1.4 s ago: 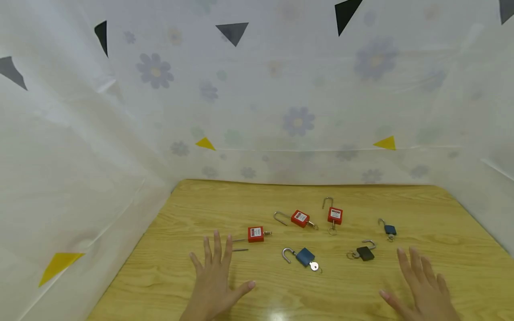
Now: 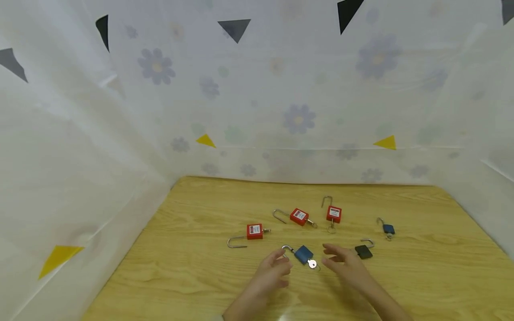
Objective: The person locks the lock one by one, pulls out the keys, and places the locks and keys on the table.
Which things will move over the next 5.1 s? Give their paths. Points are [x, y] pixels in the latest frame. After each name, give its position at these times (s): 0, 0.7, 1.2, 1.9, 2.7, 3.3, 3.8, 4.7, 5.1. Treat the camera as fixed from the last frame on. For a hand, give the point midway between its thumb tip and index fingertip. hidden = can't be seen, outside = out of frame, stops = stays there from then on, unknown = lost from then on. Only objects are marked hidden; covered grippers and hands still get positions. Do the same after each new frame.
large blue padlock: [303, 254] [302, 253] [305, 256] [302, 259] [307, 278] [316, 286] [317, 293] stops
silver key with ring for the blue padlock: [312, 264] [313, 263] [310, 267] [305, 275] [308, 295] [315, 307] [313, 312] stops
left hand: [290, 256] [304, 257] [308, 258] [306, 262] [312, 278] [323, 285] [324, 293] [324, 286] [322, 287]
right hand: [324, 252] [310, 250] [312, 255] [311, 256] [317, 252] [305, 254] [311, 261] [316, 264] [314, 267]

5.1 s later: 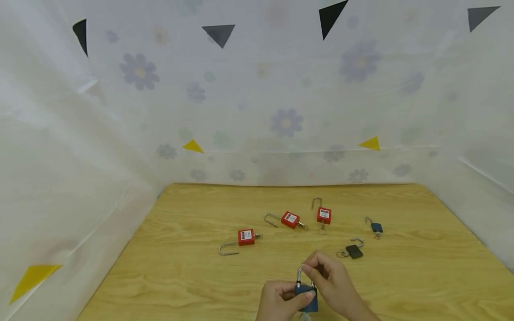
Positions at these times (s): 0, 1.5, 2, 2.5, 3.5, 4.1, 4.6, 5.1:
large blue padlock: [306, 297] [302, 297] [293, 281] [290, 274] [288, 270] [288, 271] [289, 272] [268, 261]
silver key with ring for the blue padlock: [305, 317] [299, 316] [292, 300] [290, 293] [287, 291] [289, 292] [289, 293] [277, 300]
left hand: [315, 290] [311, 291] [301, 276] [298, 268] [295, 264] [295, 265] [296, 266] [275, 256]
right hand: [307, 270] [302, 272] [306, 264] [293, 297] [291, 293] [293, 295] [292, 295] [280, 302]

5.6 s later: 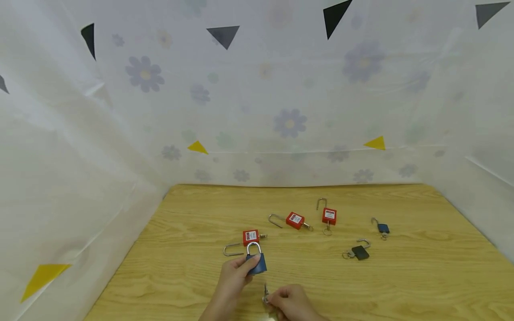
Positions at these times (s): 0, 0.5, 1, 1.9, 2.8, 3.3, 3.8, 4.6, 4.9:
large blue padlock: [256, 263] [256, 263] [258, 257] [266, 264] [267, 266] stops
left hand: [264, 257] [263, 258] [265, 254] [269, 265] [269, 266] [268, 267] [267, 266] [277, 256] [300, 261]
right hand: [269, 303] [277, 299] [277, 298] [355, 260] [386, 263] [385, 264] unknown

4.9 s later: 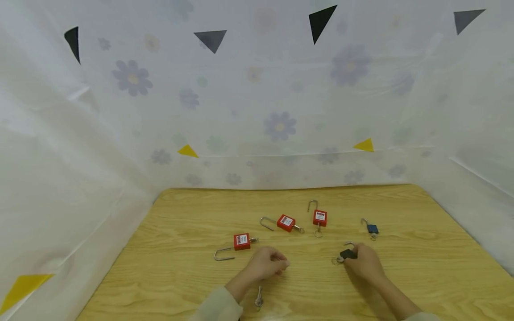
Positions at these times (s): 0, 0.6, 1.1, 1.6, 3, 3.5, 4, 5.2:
black padlock: [348, 254] [323, 266] [309, 275] [306, 274] [299, 273] stops
silver key with ring for the black padlock: [338, 259] [319, 278] [307, 289] [305, 289] [304, 288] [301, 287] [301, 291] [299, 292]
left hand: [290, 264] [306, 268] [315, 278] [314, 276] [311, 275] stops
right hand: [352, 258] [325, 272] [311, 278] [307, 278] [288, 248] [287, 253] [296, 252] [297, 255]

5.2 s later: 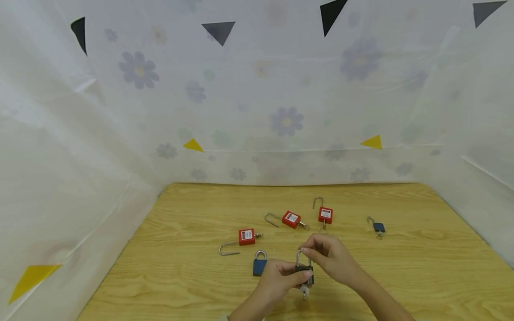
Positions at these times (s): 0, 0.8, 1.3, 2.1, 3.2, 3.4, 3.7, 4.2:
black padlock: [304, 274] [305, 277] [305, 269] [303, 259] [292, 253] stops
silver key with ring for the black padlock: [304, 290] [305, 294] [304, 286] [304, 276] [300, 285] [299, 286] [300, 285] [303, 296]
left hand: [313, 272] [314, 275] [315, 267] [312, 256] [299, 248] stops
right hand: [303, 252] [305, 261] [306, 251] [311, 276] [301, 290] [302, 289] [303, 288] [306, 301]

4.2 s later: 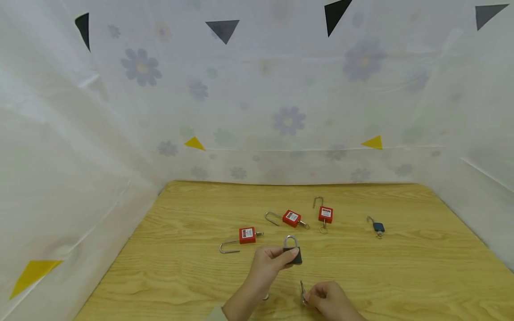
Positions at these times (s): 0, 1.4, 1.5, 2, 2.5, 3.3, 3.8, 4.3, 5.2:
black padlock: [292, 255] [291, 261] [292, 259] [293, 261] [299, 265] stops
left hand: [300, 251] [299, 256] [299, 255] [301, 264] [303, 268] [297, 269] [297, 269] [296, 267] [286, 264]
right hand: [307, 299] [311, 297] [314, 296] [346, 294] [357, 296] [355, 296] [355, 296] [354, 295] [308, 223]

